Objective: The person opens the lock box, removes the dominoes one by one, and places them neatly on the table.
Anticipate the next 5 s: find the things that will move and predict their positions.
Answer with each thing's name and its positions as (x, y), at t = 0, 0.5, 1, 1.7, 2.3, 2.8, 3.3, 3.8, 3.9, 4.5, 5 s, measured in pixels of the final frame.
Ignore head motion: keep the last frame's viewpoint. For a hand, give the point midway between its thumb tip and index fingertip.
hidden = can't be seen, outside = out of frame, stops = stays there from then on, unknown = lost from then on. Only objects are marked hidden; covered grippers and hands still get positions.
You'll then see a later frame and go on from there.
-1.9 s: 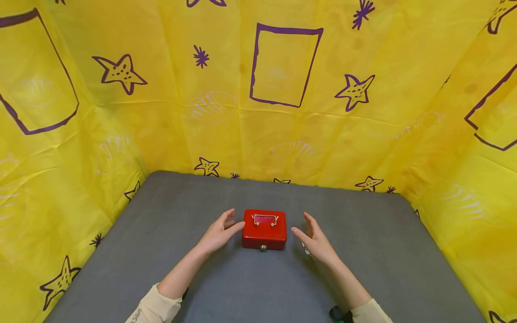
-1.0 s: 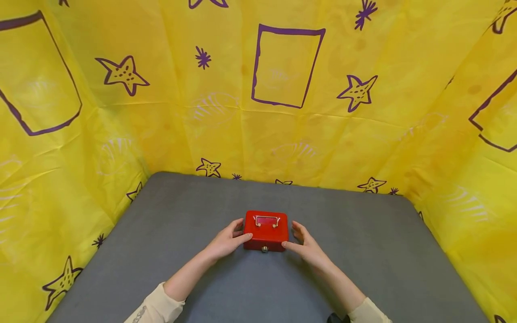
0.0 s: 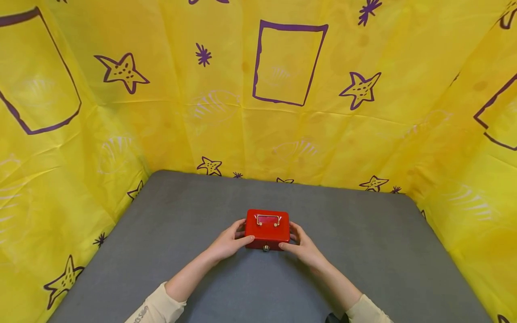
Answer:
right hand: (282, 234) (282, 234) (281, 234) (282, 234) (282, 235) (283, 231) (283, 231) (283, 228) (283, 228) (278, 219) (276, 220)

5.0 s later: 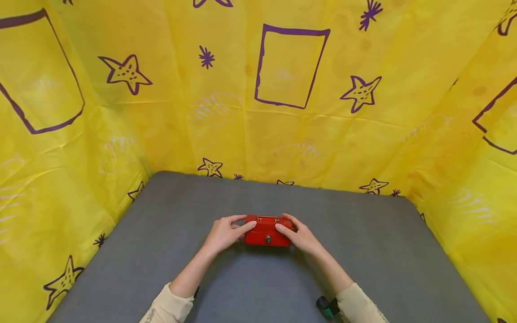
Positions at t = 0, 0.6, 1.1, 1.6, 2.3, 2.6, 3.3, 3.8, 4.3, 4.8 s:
right hand: (277, 221) (277, 221) (277, 220) (277, 219) (287, 221) (297, 223) (309, 240) (309, 246) (309, 249) (308, 250)

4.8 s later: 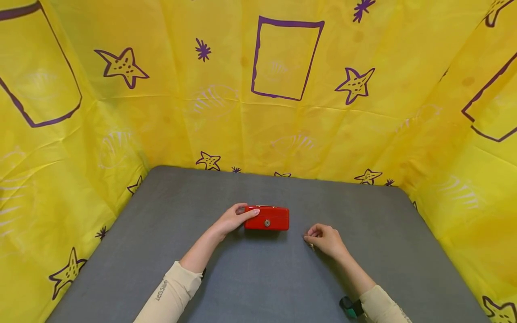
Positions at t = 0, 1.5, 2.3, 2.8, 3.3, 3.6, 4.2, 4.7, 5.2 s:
small silver keys on a ring: (309, 240) (295, 225) (280, 226) (273, 229) (270, 230) (269, 230) stops
right hand: (305, 239) (295, 228) (280, 229) (273, 234) (270, 233) (268, 232) (266, 227) stops

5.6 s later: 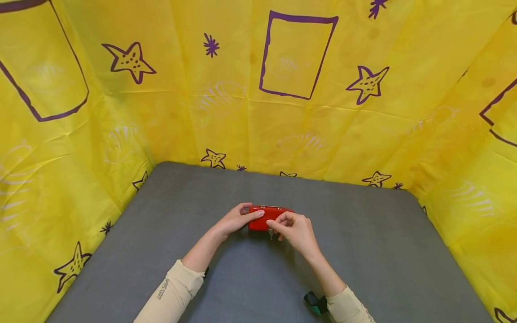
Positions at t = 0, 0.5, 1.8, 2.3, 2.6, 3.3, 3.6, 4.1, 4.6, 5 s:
right hand: (269, 227) (269, 226) (269, 232) (270, 233) (270, 233) (279, 227) (290, 215) (286, 219) stops

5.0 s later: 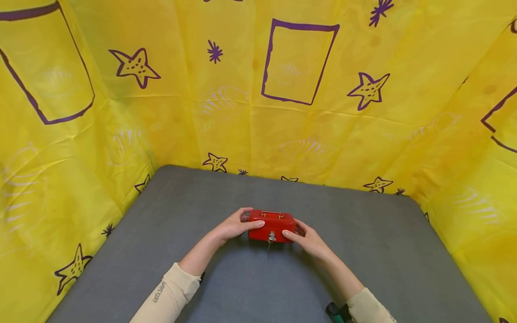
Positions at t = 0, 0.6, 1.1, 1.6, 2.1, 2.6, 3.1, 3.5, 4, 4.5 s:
red metal lock box: (271, 226) (271, 232) (271, 236) stops
small silver keys on a ring: (271, 240) (270, 252) (269, 260) (267, 267) stops
left hand: (254, 218) (253, 224) (253, 231) (254, 237) (253, 238) stops
right hand: (285, 227) (285, 234) (285, 239) (284, 243) (283, 244) (282, 240) (280, 240) (279, 240) (280, 238) (281, 230)

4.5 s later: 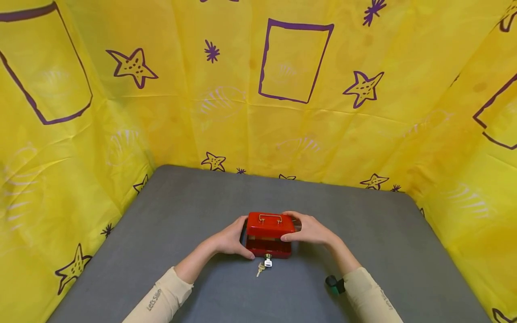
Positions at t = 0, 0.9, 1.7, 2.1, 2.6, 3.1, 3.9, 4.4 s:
right hand: (279, 227) (282, 214) (288, 205) (289, 204) (289, 211) (294, 219) (260, 237) (252, 242)

